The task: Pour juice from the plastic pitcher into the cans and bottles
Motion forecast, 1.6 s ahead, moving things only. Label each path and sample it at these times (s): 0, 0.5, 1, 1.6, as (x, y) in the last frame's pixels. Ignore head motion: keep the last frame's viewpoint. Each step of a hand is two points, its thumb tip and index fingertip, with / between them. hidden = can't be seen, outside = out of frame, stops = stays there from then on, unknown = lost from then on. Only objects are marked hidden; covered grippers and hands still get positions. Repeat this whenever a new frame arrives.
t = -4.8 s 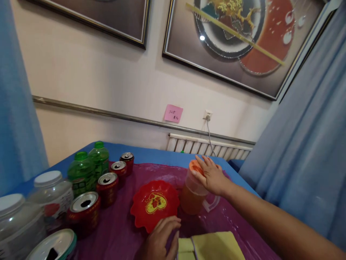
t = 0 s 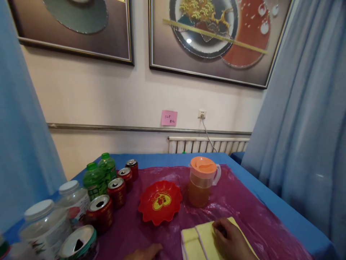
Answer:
right hand: (216, 231)/(214, 233) (217, 231)/(212, 232) (209, 214)/(205, 221) (206, 160)/(191, 179)

